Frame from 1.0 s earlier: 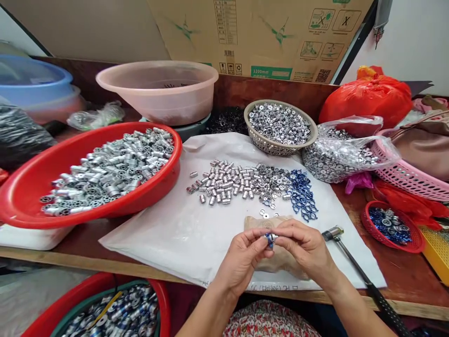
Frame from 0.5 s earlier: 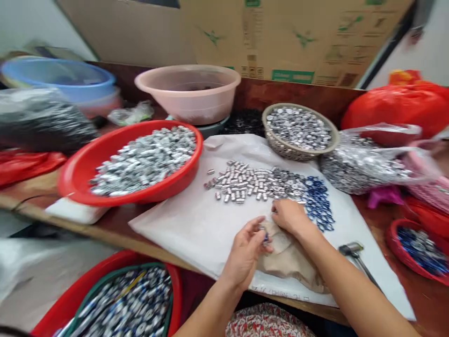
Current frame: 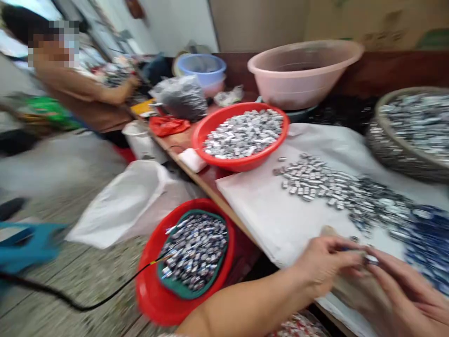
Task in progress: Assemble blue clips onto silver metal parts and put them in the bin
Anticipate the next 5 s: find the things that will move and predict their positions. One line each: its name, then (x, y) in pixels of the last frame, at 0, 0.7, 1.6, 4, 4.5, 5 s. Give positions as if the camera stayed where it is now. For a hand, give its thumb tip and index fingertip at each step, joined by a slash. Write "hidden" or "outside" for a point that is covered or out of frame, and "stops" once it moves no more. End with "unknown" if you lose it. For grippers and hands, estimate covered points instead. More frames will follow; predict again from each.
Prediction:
silver metal part with blue clip: (368, 257) (377, 274) (355, 264) hidden hidden hidden
left hand: (373, 262)/(367, 255) (384, 282)/(372, 268) (352, 267)/(372, 261) outside unknown
right hand: (368, 273)/(359, 256) (382, 281)/(377, 266) outside outside outside outside

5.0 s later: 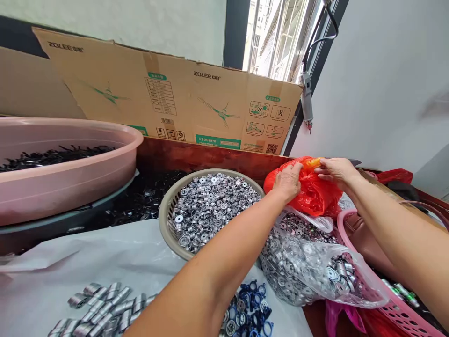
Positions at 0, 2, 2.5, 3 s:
large stuffed red plastic bag: (309, 190) (301, 197) (310, 189) (308, 186)
orange plastic bag: (311, 165) (280, 149) (302, 178) (256, 198)
left hand: (299, 183)/(305, 169) (272, 140)/(277, 140) (280, 146)/(288, 151) (301, 198)/(291, 175)
right hand: (316, 160)/(318, 164) (303, 166)/(300, 150) (309, 152)/(308, 152) (304, 163)/(303, 150)

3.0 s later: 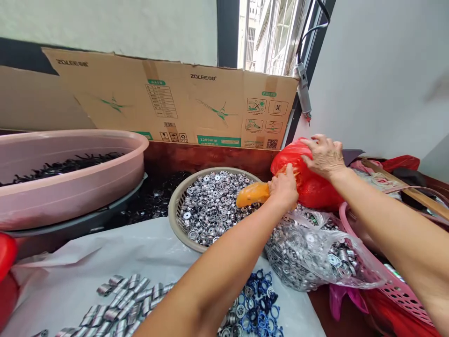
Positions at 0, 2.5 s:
orange plastic bag: (258, 192) (238, 187)
left hand: (301, 189)/(291, 168) (234, 175)/(225, 160)
right hand: (303, 155)/(302, 143) (302, 182)/(304, 178)

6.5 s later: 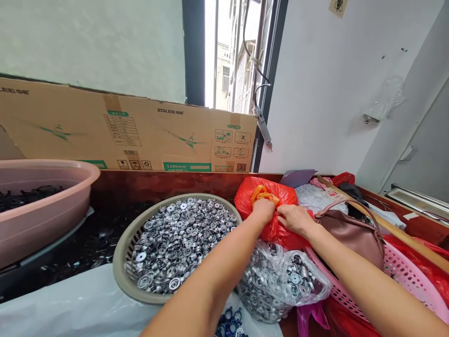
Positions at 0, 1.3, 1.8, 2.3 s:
large stuffed red plastic bag: (270, 208) (284, 241) stops
right hand: (276, 216)/(275, 213) (295, 326)/(290, 304) (252, 268)/(246, 258) unknown

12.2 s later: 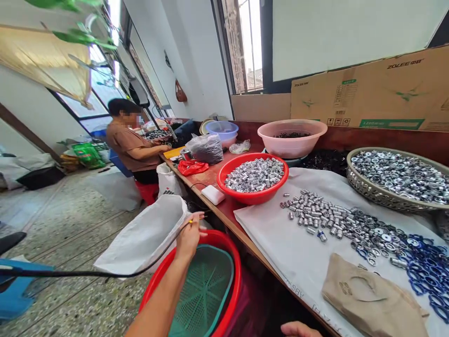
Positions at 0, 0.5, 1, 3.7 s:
black cable with yellow tie: (165, 251) (188, 235) (201, 226) (230, 216)

